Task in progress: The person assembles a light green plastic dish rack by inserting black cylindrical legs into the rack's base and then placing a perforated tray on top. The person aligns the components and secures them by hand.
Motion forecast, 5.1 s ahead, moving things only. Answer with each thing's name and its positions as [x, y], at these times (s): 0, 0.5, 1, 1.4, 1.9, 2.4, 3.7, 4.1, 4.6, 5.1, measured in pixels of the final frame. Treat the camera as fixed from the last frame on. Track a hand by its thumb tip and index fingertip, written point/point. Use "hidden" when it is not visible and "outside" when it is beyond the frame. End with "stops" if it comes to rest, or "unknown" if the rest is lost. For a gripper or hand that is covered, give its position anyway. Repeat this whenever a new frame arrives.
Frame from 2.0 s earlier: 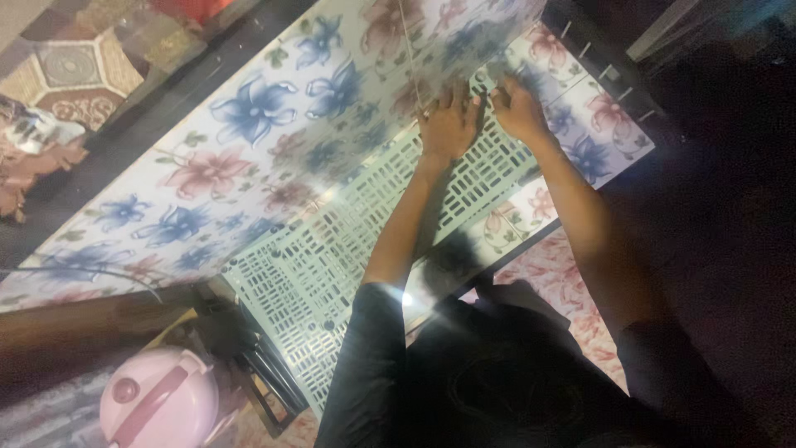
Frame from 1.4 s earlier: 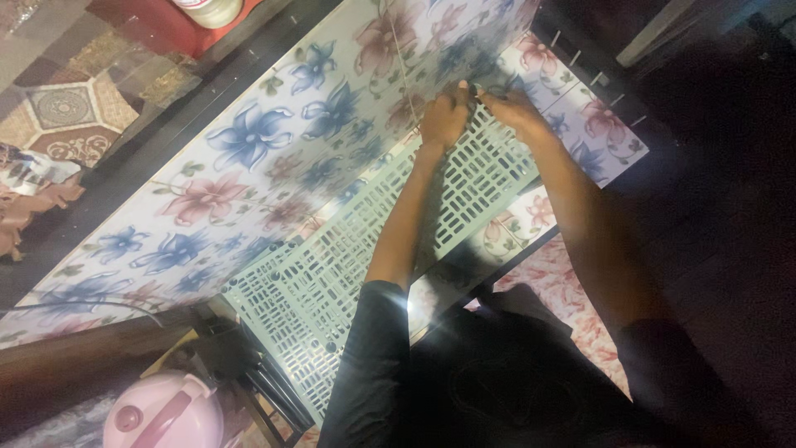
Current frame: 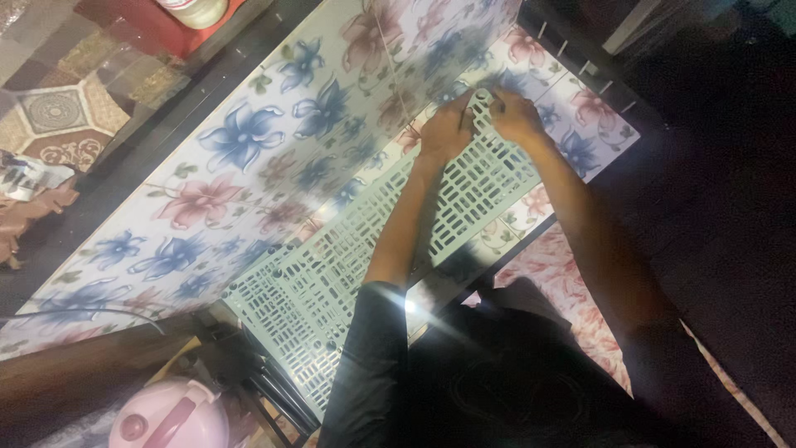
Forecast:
light green perforated tray: [402, 223] [385, 239] [361, 233] [361, 233] [361, 233] [361, 233] [361, 233] [361, 233] [361, 233] [378, 228]
left hand: [469, 113]/[472, 91] [461, 130]/[455, 102] [445, 134]/[437, 103] [443, 141]/[438, 109] [441, 168]/[433, 139] [455, 190]/[440, 161] [454, 215]/[433, 180] [451, 230]/[431, 185] [451, 213]/[443, 176] [491, 184]/[495, 152]
right hand: [494, 102]/[495, 88] [464, 128]/[469, 96] [452, 122]/[456, 90] [448, 139]/[450, 110] [447, 148]/[448, 117] [466, 166]/[471, 136] [470, 191]/[458, 167] [465, 201]/[466, 167] [461, 216]/[452, 189] [537, 185]/[531, 169]

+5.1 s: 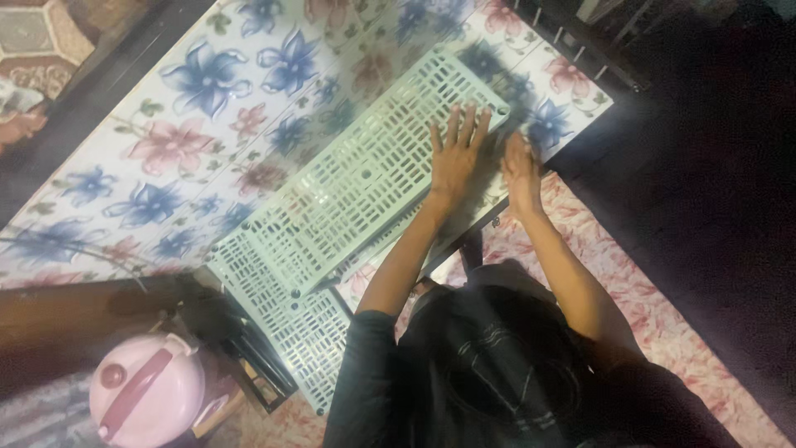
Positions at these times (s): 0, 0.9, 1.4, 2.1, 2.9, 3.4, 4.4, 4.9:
left hand: [481, 145]/[486, 109] [489, 154]/[505, 112] [493, 142]/[494, 100] [347, 202]/[318, 183] [294, 280]/[263, 273] [296, 373]/[275, 378] [321, 390]/[307, 405] [305, 391]/[298, 404]
right hand: [528, 146]/[522, 131] [535, 135]/[512, 125] [490, 133]/[497, 103] [381, 163]/[383, 128] [295, 264]/[280, 232] [264, 381]/[241, 367] [273, 377]/[262, 365] [267, 367]/[261, 357]

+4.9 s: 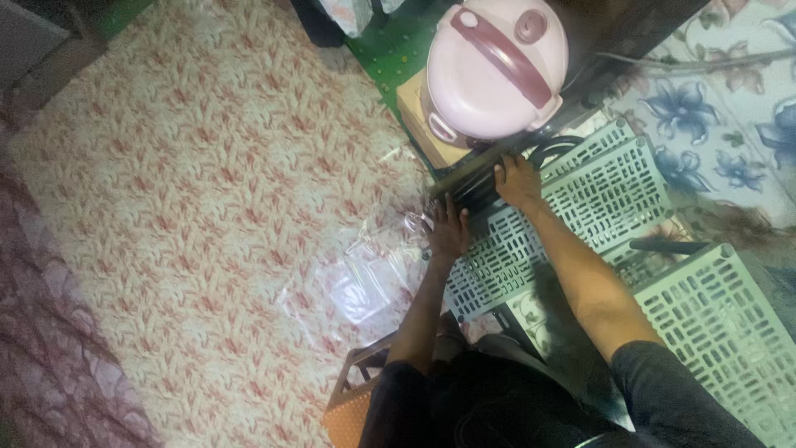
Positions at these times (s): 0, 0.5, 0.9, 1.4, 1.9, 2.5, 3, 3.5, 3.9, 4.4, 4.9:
black cylindrical rack leg: [483, 187] [479, 184] [487, 187] [680, 221] [769, 313] [779, 322] outside outside outside outside outside
left hand: [465, 213]/[445, 195] [463, 209]/[443, 194] [472, 211]/[449, 193] [657, 245]/[653, 197] [722, 333]/[763, 299] [714, 331]/[758, 302] [757, 406]/outside outside outside outside outside
right hand: [498, 169]/[505, 156] [495, 159]/[498, 158] [507, 164]/[512, 152] [680, 246]/[719, 228] [732, 340]/[785, 332] [753, 354]/outside outside outside outside outside outside

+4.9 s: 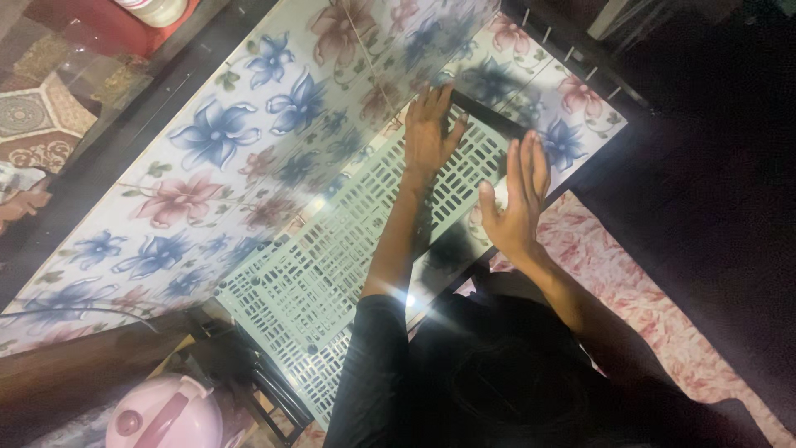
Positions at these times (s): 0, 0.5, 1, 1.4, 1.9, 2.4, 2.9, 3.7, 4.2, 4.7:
black cylindrical rack leg: [488, 117] [473, 96] [449, 80] [443, 64] [443, 51] [440, 55] [439, 55] [442, 56] stops
left hand: [464, 117]/[448, 83] [457, 108]/[439, 79] [450, 102]/[441, 79] [452, 103]/[443, 82] [454, 89]/[439, 76] stops
right hand: [484, 185]/[516, 143] [467, 157]/[495, 105] [458, 104]/[458, 51] [459, 62]/[434, 18] [439, 33]/outside [430, 40]/[439, 5] [426, 41]/[438, 17] [424, 43]/[439, 21] [426, 40]/[440, 19] [431, 39]/[442, 19]

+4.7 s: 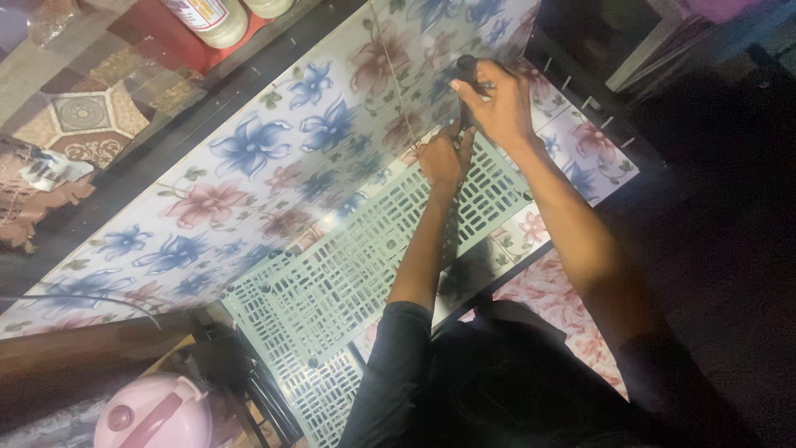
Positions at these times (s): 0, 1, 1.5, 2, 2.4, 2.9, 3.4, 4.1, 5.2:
right hand: [455, 85]/[466, 67] [456, 87]/[463, 71] [454, 88]/[465, 68] [454, 89]/[466, 68] [454, 89]/[467, 70] [454, 87]/[465, 77] [457, 89]/[467, 74] [450, 89]/[463, 75] [452, 95]/[470, 89]

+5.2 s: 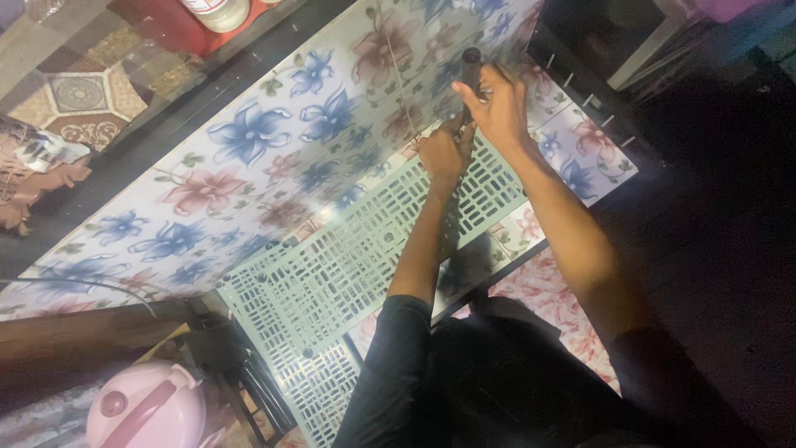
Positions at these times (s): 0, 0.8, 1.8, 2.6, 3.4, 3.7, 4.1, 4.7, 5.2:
black cylindrical rack leg: hidden hidden hidden hidden [264, 413] [264, 413] [256, 413] [195, 407] [240, 307]
left hand: [474, 125]/[461, 114] [441, 181]/[428, 153] [287, 338]/[256, 329] [333, 408]/[313, 412] [295, 431]/outside [288, 431]/[277, 443] [282, 428]/[272, 439] [227, 433]/[205, 441] [268, 339]/[232, 335]
right hand: [457, 87]/[474, 82] [460, 147]/[476, 116] [286, 322]/[277, 288] [312, 415]/[296, 403] [247, 410]/[240, 393] [244, 401]/[241, 385] [229, 402]/[235, 385] [183, 401]/[177, 380] [263, 292]/[248, 272]

